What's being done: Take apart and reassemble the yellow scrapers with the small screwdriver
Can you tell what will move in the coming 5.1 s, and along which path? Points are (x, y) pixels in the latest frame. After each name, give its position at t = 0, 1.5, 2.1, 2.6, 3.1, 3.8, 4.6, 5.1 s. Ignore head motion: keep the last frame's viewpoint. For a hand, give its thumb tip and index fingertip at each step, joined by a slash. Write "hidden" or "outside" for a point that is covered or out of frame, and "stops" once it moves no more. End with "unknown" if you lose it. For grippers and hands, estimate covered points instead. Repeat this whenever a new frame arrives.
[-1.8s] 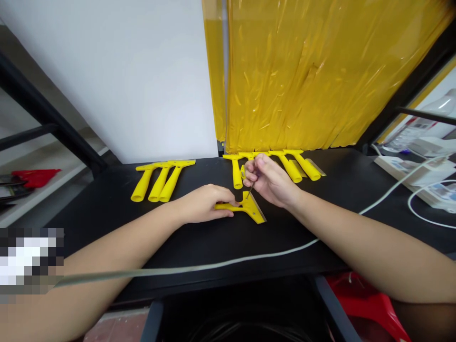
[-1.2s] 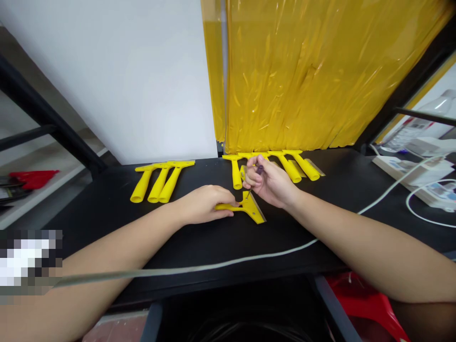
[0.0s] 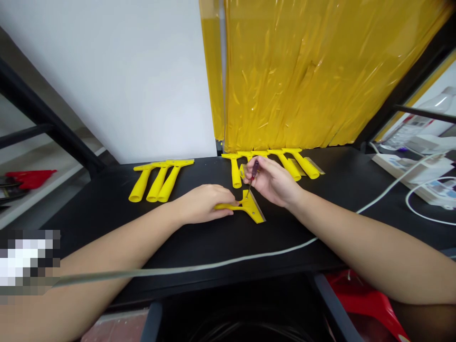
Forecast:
small screwdriver: (254, 176) (255, 194) stops
right hand: (256, 156)/(253, 166) (255, 179)/(260, 182) (249, 196)/(263, 183) (250, 196)/(254, 192) (254, 188)/(253, 186) (257, 189)/(263, 183) (256, 191)/(258, 186) (251, 189)/(245, 189)

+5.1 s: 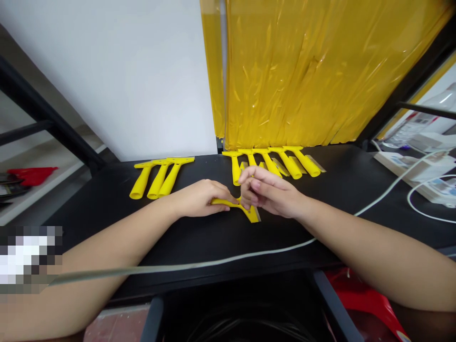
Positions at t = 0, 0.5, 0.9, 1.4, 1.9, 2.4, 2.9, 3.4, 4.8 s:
small screwdriver: (254, 192) (255, 192) (256, 192) (254, 194) (254, 194) (254, 193) (253, 193) (254, 191) (272, 181)
right hand: (252, 186)/(245, 186) (256, 170)/(253, 183) (255, 171)/(252, 183) (258, 167)/(256, 179) (255, 171)/(254, 179) (256, 173)/(252, 182) (254, 174)/(256, 186) (255, 169)/(250, 191) (262, 158)/(265, 164)

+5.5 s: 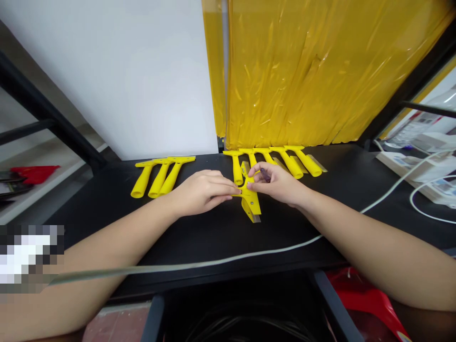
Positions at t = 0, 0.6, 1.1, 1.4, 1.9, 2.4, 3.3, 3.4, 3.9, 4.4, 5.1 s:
small screwdriver: (266, 178) (266, 178) (261, 184) (260, 187) (259, 188) (261, 183) hidden hidden hidden (280, 173) (288, 187)
yellow scraper: (237, 192) (220, 187) (219, 188) (227, 184) (229, 182) (230, 177) (210, 170) (209, 170) (225, 177) (260, 162) (265, 157)
left hand: (233, 198)/(243, 196) (215, 190)/(216, 189) (214, 191)/(215, 190) (222, 190)/(226, 189) (225, 189)/(230, 186) (227, 188)/(231, 184) (213, 173)/(215, 168) (213, 172)/(215, 166) (235, 177)/(225, 168) (235, 208)/(236, 202) (244, 225)/(246, 229)
right hand: (244, 189)/(250, 178) (248, 187)/(250, 187) (245, 190)/(246, 193) (244, 192)/(247, 181) (243, 202)/(250, 179) (245, 190)/(250, 173) (247, 200)/(245, 201) (247, 205)/(244, 206) (236, 197)/(239, 186) (258, 176)/(260, 168) (265, 168)/(264, 162)

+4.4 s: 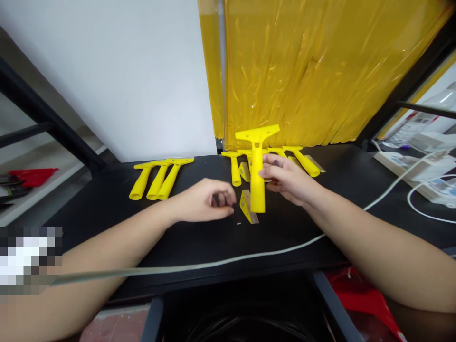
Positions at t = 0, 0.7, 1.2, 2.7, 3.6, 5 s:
small screwdriver: (277, 174) (285, 187) (286, 186) (288, 187) (274, 198) hidden
yellow scraper: (257, 163) (264, 157) (265, 155) (264, 155) (240, 171) (215, 168)
yellow clamp plate with blade: (248, 207) (248, 207) (249, 206) (223, 177) hidden (225, 174)
left hand: (233, 209)/(233, 203) (242, 226)/(244, 230) (245, 205)/(246, 203) (222, 180)/(229, 180) (244, 199)/(239, 175) (215, 174)/(214, 167)
right hand: (255, 177)/(257, 169) (262, 169)/(262, 163) (263, 168)/(262, 161) (262, 168)/(262, 161) (239, 181)/(239, 172) (240, 190)/(235, 182)

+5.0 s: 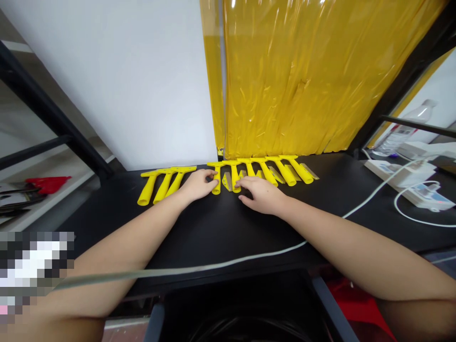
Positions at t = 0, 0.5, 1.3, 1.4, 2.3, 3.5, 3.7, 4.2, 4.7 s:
small screwdriver: hidden hidden (265, 172) (265, 170) (249, 187) (250, 190) (250, 189) (247, 189) (250, 184)
yellow scraper: (175, 182) (175, 182) (178, 174) (178, 171) (237, 219) (238, 218) (237, 218) (237, 218) (237, 222)
left hand: (217, 182)/(217, 175) (218, 179)/(217, 175) (183, 177)/(178, 169) (184, 175)/(179, 164) (230, 225)/(246, 221) stops
right hand: (241, 196)/(235, 189) (242, 197)/(235, 188) (258, 175)/(261, 171) (258, 172)/(261, 168) (247, 181)/(253, 171) (245, 187)/(254, 178) (245, 187)/(254, 179) (244, 183)/(251, 179) (251, 172)/(248, 173)

